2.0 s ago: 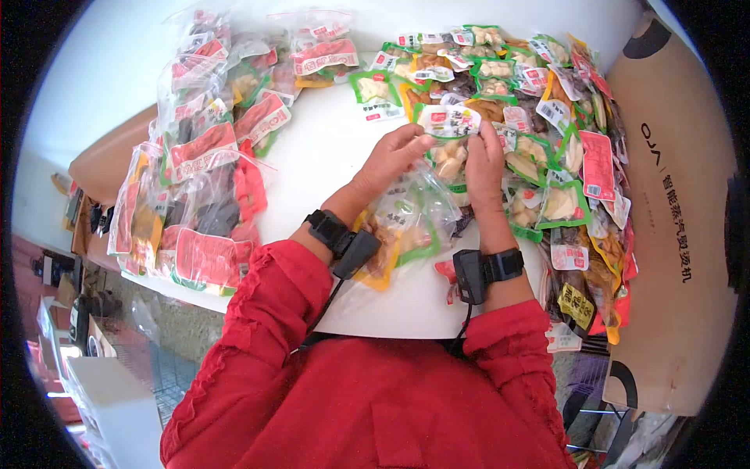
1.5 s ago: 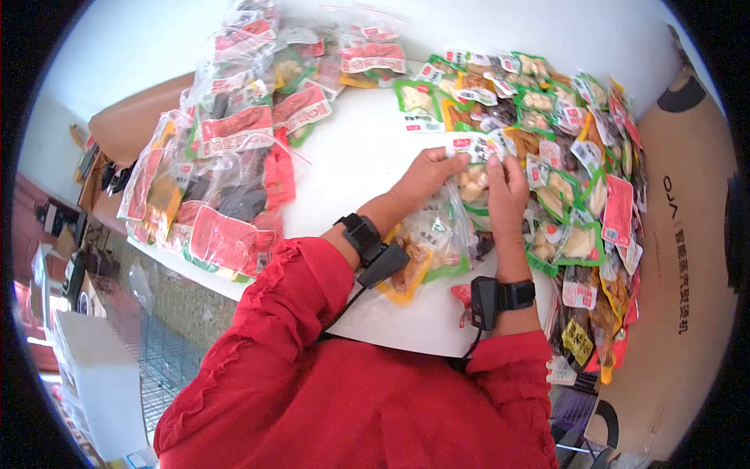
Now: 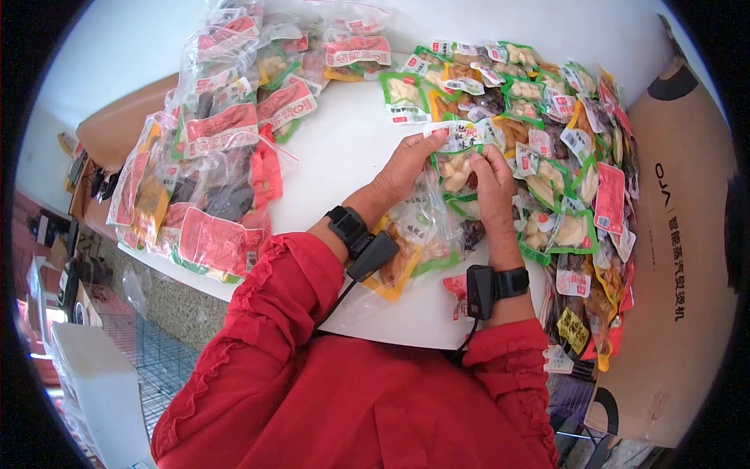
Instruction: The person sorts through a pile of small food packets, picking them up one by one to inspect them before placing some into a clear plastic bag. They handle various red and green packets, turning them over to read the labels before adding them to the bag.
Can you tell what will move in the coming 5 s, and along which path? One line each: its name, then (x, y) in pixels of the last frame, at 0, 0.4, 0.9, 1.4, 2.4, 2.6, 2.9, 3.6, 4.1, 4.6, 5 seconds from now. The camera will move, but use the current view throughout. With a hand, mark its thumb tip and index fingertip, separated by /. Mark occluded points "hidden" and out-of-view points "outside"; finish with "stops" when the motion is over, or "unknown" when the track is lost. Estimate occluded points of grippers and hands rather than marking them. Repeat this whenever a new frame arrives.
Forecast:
green-edged snack packet with white label: (456, 164) (455, 166) (456, 169) (455, 170) (455, 174) (456, 175) (459, 174) (471, 164) (473, 166) (464, 166) (461, 171)
left hand: (443, 131)/(457, 143) (440, 130)/(456, 141) (441, 129)/(457, 142) (442, 131)/(459, 146) (442, 130)/(460, 143) (442, 130)/(461, 144) (443, 129)/(464, 144) (454, 151)/(457, 162) (457, 156)/(457, 167) (454, 152)/(464, 158) (459, 162)/(466, 160)
right hand: (473, 155)/(478, 168) (474, 155)/(475, 164) (474, 153)/(474, 165) (483, 147)/(477, 163) (481, 148)/(475, 163) (484, 147)/(476, 160) (487, 147)/(477, 157) (504, 148)/(496, 152) (508, 147)/(499, 150) (480, 150)/(476, 131) (486, 148)/(483, 149)

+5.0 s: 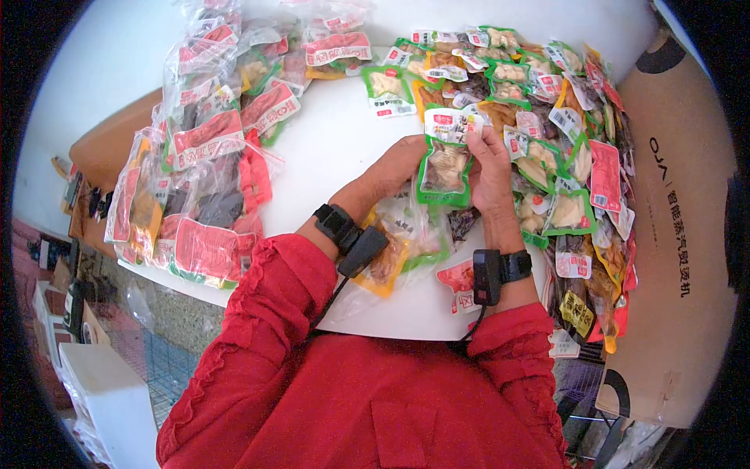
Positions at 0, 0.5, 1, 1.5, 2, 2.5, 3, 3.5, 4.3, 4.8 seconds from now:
green-edged snack packet with white label: (446, 158) (448, 166) (450, 167) (449, 169) (449, 168) (469, 142) (468, 143) (468, 143) (449, 154) (398, 192)
left hand: (445, 149)/(452, 147) (445, 145)/(450, 147) (446, 144)/(455, 149) (440, 147)/(449, 155) (439, 147)/(447, 156) (444, 165)/(453, 161) (448, 166)/(450, 168) (454, 159)/(460, 170) (431, 152)/(413, 148) (442, 144)/(427, 139)
right hand: (471, 133)/(468, 134) (477, 134)/(471, 139) (480, 134)/(474, 139) (478, 132)/(473, 138) (485, 132)/(477, 136) (513, 131)/(503, 135) (508, 132)/(500, 140) (510, 129)/(500, 134) (487, 128)/(481, 134) (439, 147)/(432, 134)

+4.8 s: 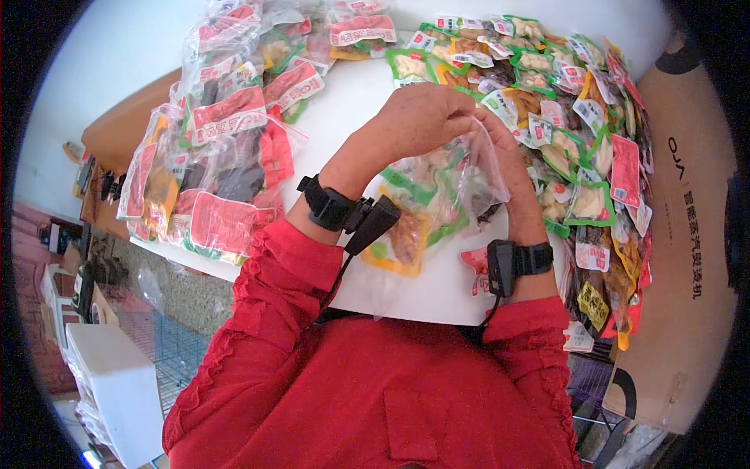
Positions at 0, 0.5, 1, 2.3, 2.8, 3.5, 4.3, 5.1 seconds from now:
green-edged snack packet with white label: (427, 170) (431, 233) (428, 225) stops
clear zip bag holding packets: (428, 199) (437, 210) (442, 236) (435, 205) stops
dark drumstick in clear packet: (487, 209) (487, 209) (512, 204) (489, 96) (532, 115) (516, 126) (475, 117) (473, 122)
left hand: (471, 124)/(456, 118) (475, 133)/(466, 129) (491, 219)/(491, 190) (457, 105)/(466, 103) (460, 103)/(474, 118) (478, 121)/(482, 130) (456, 109)/(460, 120) (445, 105)/(452, 119)
right hand: (467, 128)/(460, 116) (492, 127)/(483, 127) (527, 120)/(520, 116) (496, 119)/(489, 113) (562, 116)/(552, 107) (515, 118)/(505, 110) (493, 122)/(484, 127) (494, 124)/(486, 129)

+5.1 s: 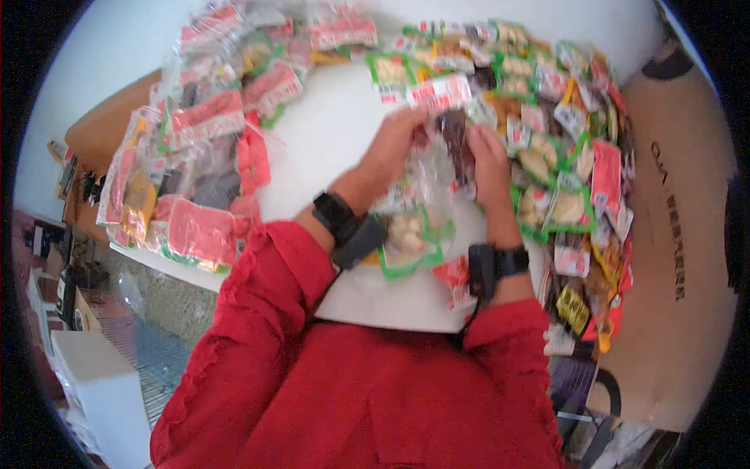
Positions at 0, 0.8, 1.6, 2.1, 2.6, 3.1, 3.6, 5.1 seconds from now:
dark drumstick in clear packet: (451, 129) (451, 130) (441, 133) (428, 125) (426, 117) (456, 115) (441, 140) (449, 150)
left hand: (423, 110)/(430, 125) (418, 109)/(431, 117) (424, 111)/(426, 120) (411, 106)/(421, 111) (410, 103)/(415, 109) (419, 102)/(428, 107) (430, 113)/(436, 120) (432, 119)/(440, 134)
right hand: (473, 130)/(465, 135) (469, 130)/(462, 134) (466, 137)/(464, 125) (458, 136)/(466, 114) (443, 162)/(461, 108) (468, 133)/(464, 114) (467, 129)/(460, 123) (480, 125)/(481, 122)

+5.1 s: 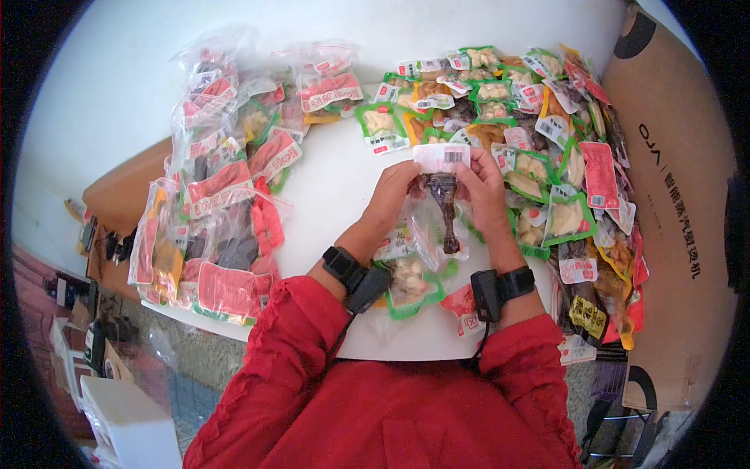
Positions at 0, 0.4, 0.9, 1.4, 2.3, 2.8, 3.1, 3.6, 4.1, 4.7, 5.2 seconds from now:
green-edged snack packet with white label: (407, 277) (402, 271) (399, 270) (403, 271) (405, 283) (405, 283) (405, 283) (405, 283) (391, 267) (432, 284) (435, 278)
clear zip bag holding packets: (412, 258) (396, 254) (396, 250) (399, 244) (407, 265) (407, 265) (407, 265) (399, 256) (396, 246) (428, 265) (430, 261)
dark drumstick in clear packet: (442, 189) (473, 158) (462, 154) (490, 139) (450, 216) (414, 225) (414, 225) (412, 217) (410, 208) hidden hidden
red and white duck wing packet: (463, 308) (463, 308) (463, 308) (463, 308) (463, 308) (483, 330) (484, 275) (445, 184) (465, 164) (465, 172) (467, 181)
left hand: (416, 166)/(427, 178) (392, 182)/(413, 167) (387, 171)/(401, 169) (414, 165)/(415, 164) (463, 251)/(462, 224) (464, 317)/(463, 300) (446, 261)/(445, 257) (420, 178)/(431, 196) (408, 165)/(413, 191) (408, 179)/(420, 191) (444, 167)/(451, 173)
right hand: (460, 162)/(461, 158) (499, 156)/(511, 141) (487, 154)/(501, 140) (522, 147)/(537, 134) (518, 145)/(507, 140) (517, 147)/(505, 140) (549, 144)/(537, 137) (473, 169)/(472, 145) (458, 175)/(453, 141) (471, 164)/(462, 159) (479, 162)/(462, 158)

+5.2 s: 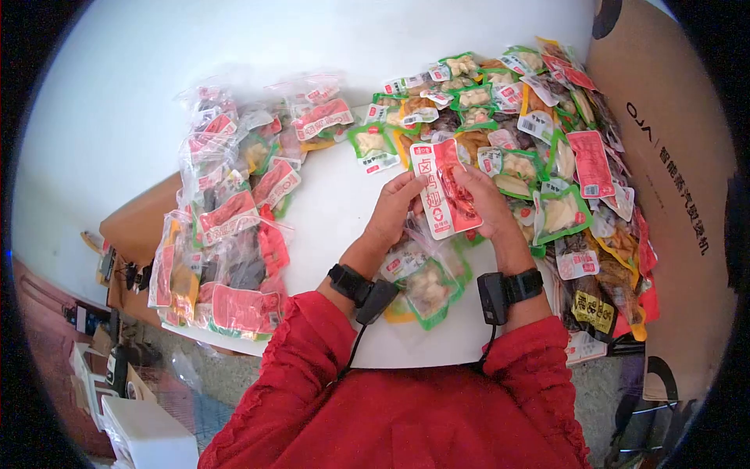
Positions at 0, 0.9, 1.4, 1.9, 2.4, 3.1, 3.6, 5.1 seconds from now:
left hand: (425, 179)/(433, 183) (431, 206)/(440, 182) (429, 213)/(442, 178) (437, 217)/(443, 174) (435, 215)/(442, 175) (424, 194)/(435, 206) (425, 191)/(437, 211) (426, 197)/(436, 213)
right hand: (458, 169)/(443, 168) (457, 167)/(446, 164) (460, 164)/(450, 160) (462, 164)/(452, 157) (462, 164)/(453, 155) (457, 172)/(449, 164) (461, 170)/(452, 167) (463, 168)/(454, 169)

